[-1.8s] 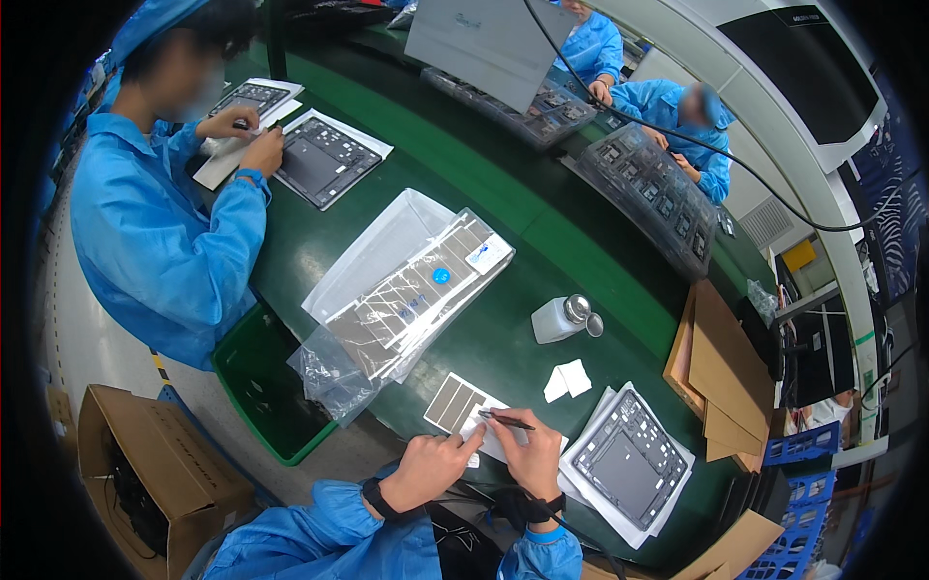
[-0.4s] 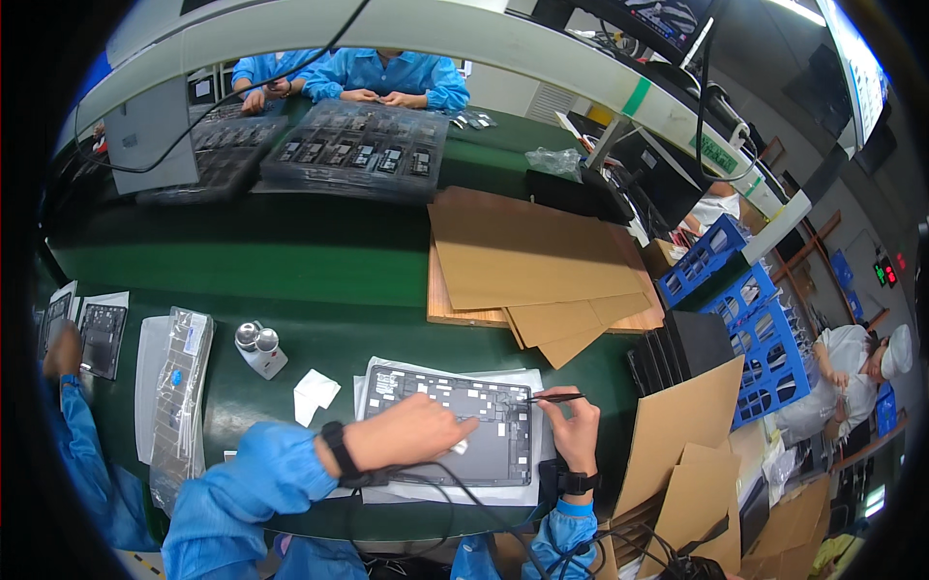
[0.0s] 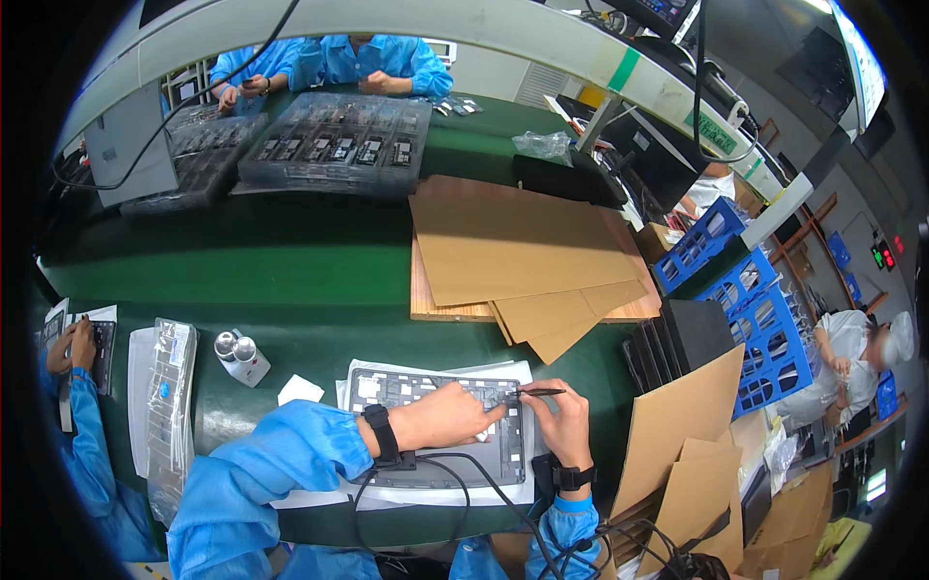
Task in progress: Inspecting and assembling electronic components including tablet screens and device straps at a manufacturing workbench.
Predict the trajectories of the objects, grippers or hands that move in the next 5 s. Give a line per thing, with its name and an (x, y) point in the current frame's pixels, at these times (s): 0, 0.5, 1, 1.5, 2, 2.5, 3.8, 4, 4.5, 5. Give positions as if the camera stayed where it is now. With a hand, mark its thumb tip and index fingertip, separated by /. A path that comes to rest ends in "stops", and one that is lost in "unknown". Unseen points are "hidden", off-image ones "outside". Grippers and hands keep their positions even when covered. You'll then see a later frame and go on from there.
black tweezers: (540, 391) (540, 389) (539, 387) (538, 386) (539, 384) (542, 384) (579, 431) (535, 430) (523, 428) (572, 442)
grey tablet housing: (437, 426) (437, 426) (437, 426) (437, 426) (437, 426) (437, 426) (437, 426) (431, 420) (427, 413) (333, 251)
white protective sleeve: (437, 432) (437, 432) (437, 432) (437, 432) (437, 432) (437, 432) (437, 432) (435, 427) (431, 423) (346, 273)
small crumpled white wipe: (482, 435) (486, 434) (489, 432) (487, 432) hidden hidden (384, 381) (332, 412) (344, 409) (228, 213)
left hand: (485, 439)/(501, 405) (485, 436)/(503, 399) (483, 436)/(504, 401) (484, 435)/(502, 400) (491, 437)/(498, 389) (491, 438)/(496, 388) (401, 389)/(374, 389) (347, 409)/(326, 409) (348, 411)/(336, 404) (248, 217)/(257, 226)

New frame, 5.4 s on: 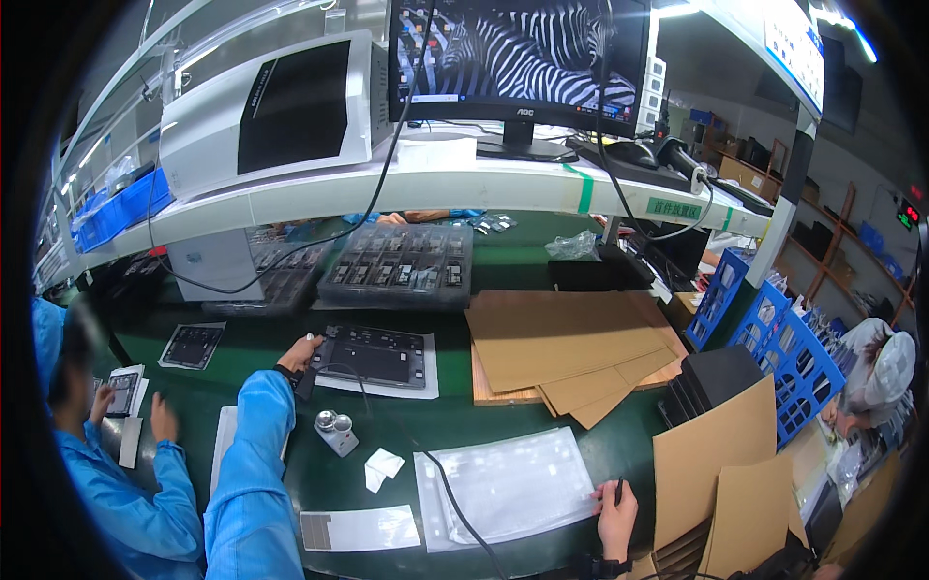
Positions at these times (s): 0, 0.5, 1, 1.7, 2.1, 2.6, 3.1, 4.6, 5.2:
black tweezers: (618, 493) (601, 485) (611, 464) (604, 498) (597, 527) (598, 550) (602, 477) hidden hidden
grey tablet housing: (372, 357) (302, 364) stops
white protective sleeve: (377, 367) (301, 371) stops
white protective sleeve: (514, 484) (514, 484) (532, 482) (495, 536) (460, 540) (480, 556) (506, 478) (507, 493) (507, 493)
small crumpled white wipe: (309, 338) (277, 279) outside hidden hidden (374, 538) (359, 546) (409, 472) (458, 472)
left hand: (321, 337)/(323, 344) (290, 274)/(302, 283) outside (377, 513)/(415, 522) (373, 531)/(383, 525) (385, 535)/(394, 527) (349, 521)/(385, 525) (405, 445)/(432, 466) (479, 470)/(475, 480)
right hand: (610, 483)/(601, 492) (591, 480)/(602, 481) (600, 465)/(607, 467) (620, 503)/(614, 487) (583, 531)/(581, 515) (577, 555)/(572, 554) (586, 473)/(582, 474) outside outside

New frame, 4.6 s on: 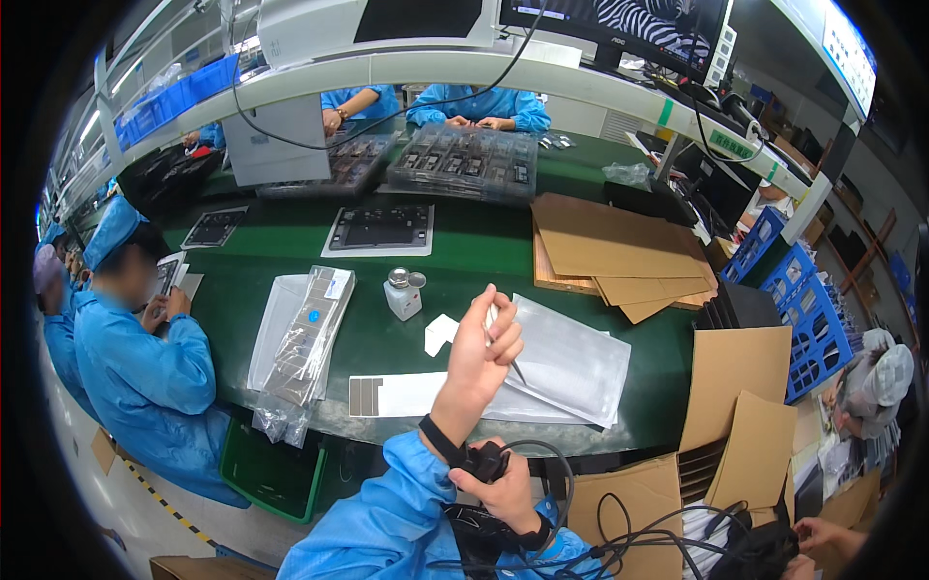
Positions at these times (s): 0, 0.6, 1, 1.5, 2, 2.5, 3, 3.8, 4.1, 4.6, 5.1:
black tweezers: hidden hidden hidden (564, 460) (595, 424) (617, 396) (625, 383) (584, 412) (580, 417) (650, 427) (652, 404)
grey tablet housing: hidden hidden hidden hidden hidden hidden hidden hidden hidden (588, 399) (574, 370)
white protective sleeve: (566, 360) (566, 360) (566, 360) (566, 360) (566, 360) (562, 360) (554, 367) (534, 384) (529, 388) (447, 370) (500, 372)
small crumpled white wipe: (491, 318) (528, 330) (531, 320) (497, 384) (499, 350) (461, 398) hidden hidden hidden hidden (443, 364)
left hand: (491, 289)/(514, 312) (550, 327)/(541, 340) (545, 319)/(546, 337) (515, 370)/(522, 395) (511, 336)/(521, 360) (476, 387)/(468, 391) (424, 340)/(431, 347) (398, 371)/(401, 365) (399, 370)/(393, 364) (359, 361)/(356, 361) (453, 355)/(451, 360)
right hand: (450, 472)/(468, 456) (452, 461)/(476, 454) (470, 463)/(478, 455) (539, 448)/(531, 450) (480, 482)/(469, 466) (606, 390)/(617, 393) (615, 372)/(608, 369) (578, 423)/(582, 408) (569, 420)/(572, 403) (637, 417)/(630, 417) (638, 394)/(630, 394)

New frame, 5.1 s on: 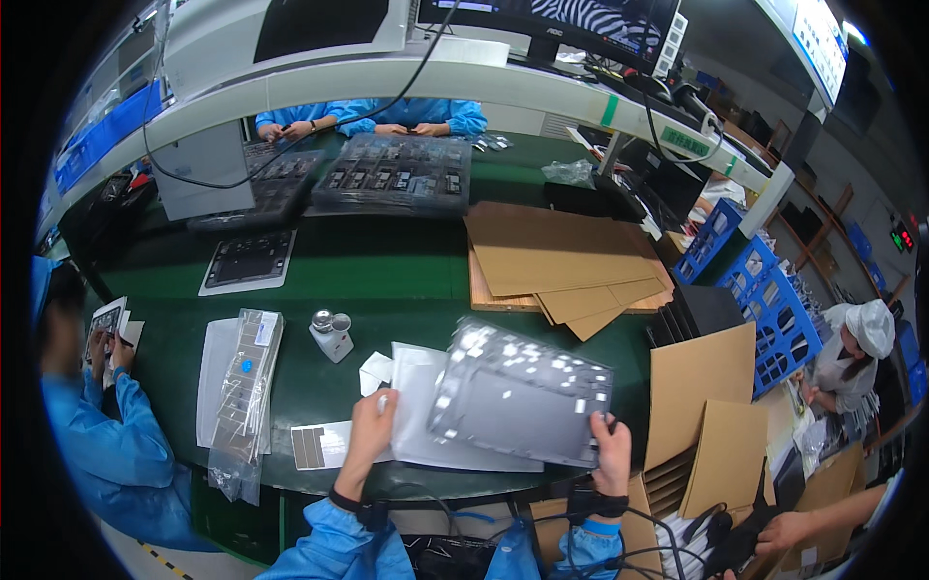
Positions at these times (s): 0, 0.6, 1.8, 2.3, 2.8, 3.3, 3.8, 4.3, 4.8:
black tweezers: (610, 423) (570, 420) (521, 411) (484, 386) (493, 389) (487, 390) (432, 410) (366, 430) (342, 431)
grey tablet housing: (523, 394) (495, 408) stops
white protective sleeve: (443, 407) (487, 411) stops
small crumpled white wipe: (383, 403) (408, 403) (509, 394) (479, 380) (485, 382) (478, 382) (373, 484) (309, 482) hidden
left hand: (392, 394)/(391, 397) (421, 403)/(413, 393) (438, 430)/(427, 399) (430, 445)/(424, 408) (434, 449)/(428, 409) (435, 449)/(428, 410) (371, 478)/(392, 441) (310, 473)/(305, 461) (318, 461)/(314, 429)
right hand: (593, 415)/(585, 415) (558, 416)/(572, 404) (526, 413)/(516, 385) (494, 391)/(492, 377) (502, 396)/(496, 380) (498, 394)/(490, 380) (415, 496)/(396, 479) (348, 432)/(354, 433) (334, 441)/(335, 428)

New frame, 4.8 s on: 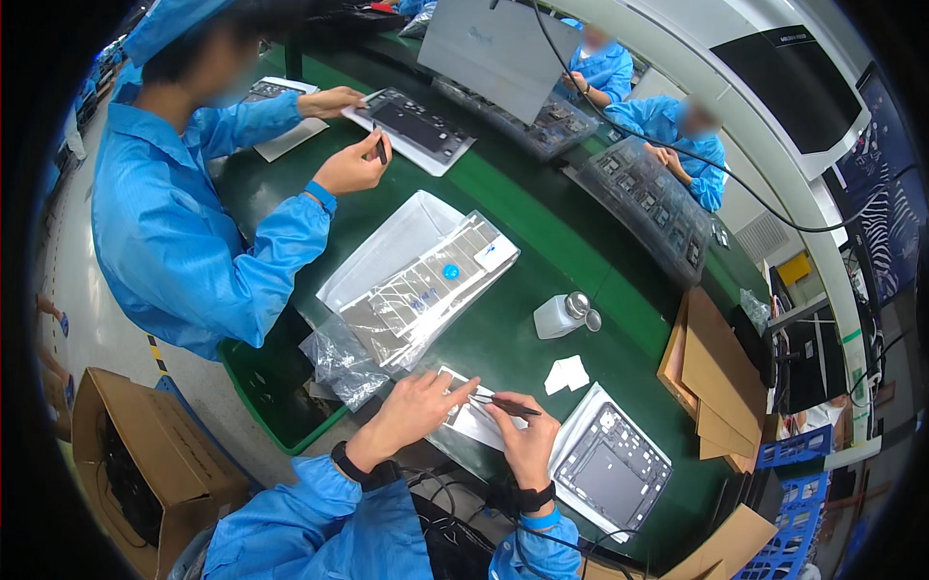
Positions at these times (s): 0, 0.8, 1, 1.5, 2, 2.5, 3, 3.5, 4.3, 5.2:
black tweezers: (507, 405) (506, 399) (513, 399) (558, 437) (684, 493) (683, 486) (682, 487) (682, 486) hidden (664, 499)
small crumpled white wipe: hidden hidden hidden (442, 405) (619, 475) hidden hidden hidden hidden (454, 480)
white sheet of adhesive strips: (476, 413) (476, 413) (476, 413) (498, 413) (588, 448) stops
left hand: (445, 406)/(474, 380) (446, 407)/(475, 384) (442, 408)/(473, 387) (442, 401)/(472, 382) (620, 476)/(635, 465) (621, 466)/(652, 461) (621, 471)/(653, 463) (622, 472)/(654, 464) (630, 463)/(655, 464) (471, 476)/(470, 475)
right hand: (491, 408)/(500, 397) (491, 401)/(497, 395) (495, 398)/(499, 395) (542, 434)/(547, 426) (667, 488)/(670, 486) (666, 480)/(670, 477) (665, 480)/(667, 478) (664, 479)/(667, 477) (639, 508)/(668, 491) (646, 539)/(644, 533)

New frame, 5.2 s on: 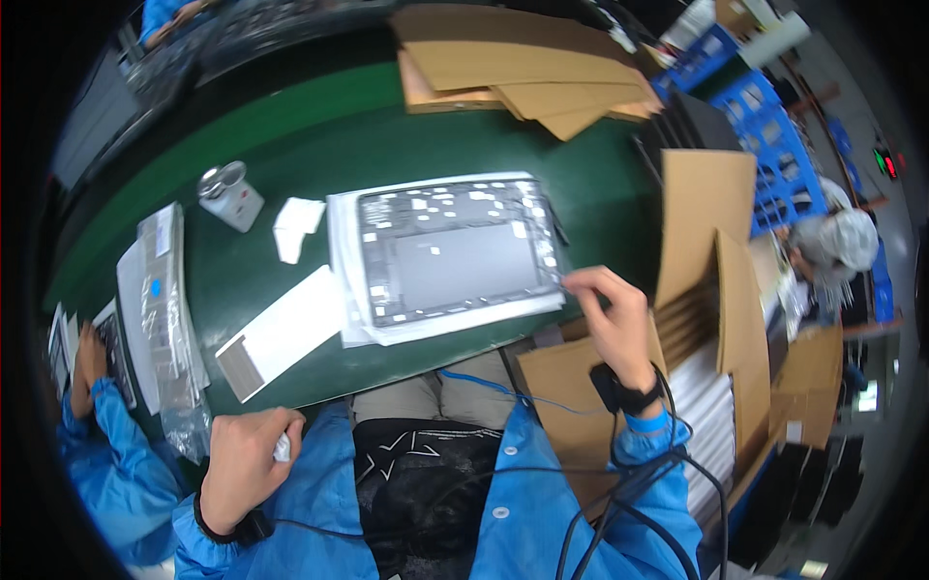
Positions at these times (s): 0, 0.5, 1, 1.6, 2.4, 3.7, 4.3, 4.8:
small crumpled white wipe: (283, 448) (276, 558) (259, 543) (238, 522) (191, 493) (347, 492) (409, 443) (289, 501)
left hand: (293, 428)/(293, 427) (290, 560)/(286, 562) (544, 488)/(540, 490) (290, 514)/(288, 517) (239, 518)/(223, 494) (390, 486)/(397, 491) (422, 435)/(442, 445) (282, 495)/(317, 470)
right hand: (583, 285)/(573, 280) (610, 294)/(598, 291) (613, 310)/(597, 308) (578, 369)/(562, 371) (503, 446)/(524, 448) (572, 440)/(545, 443) (410, 435)/(416, 432) (514, 370)/(483, 365)

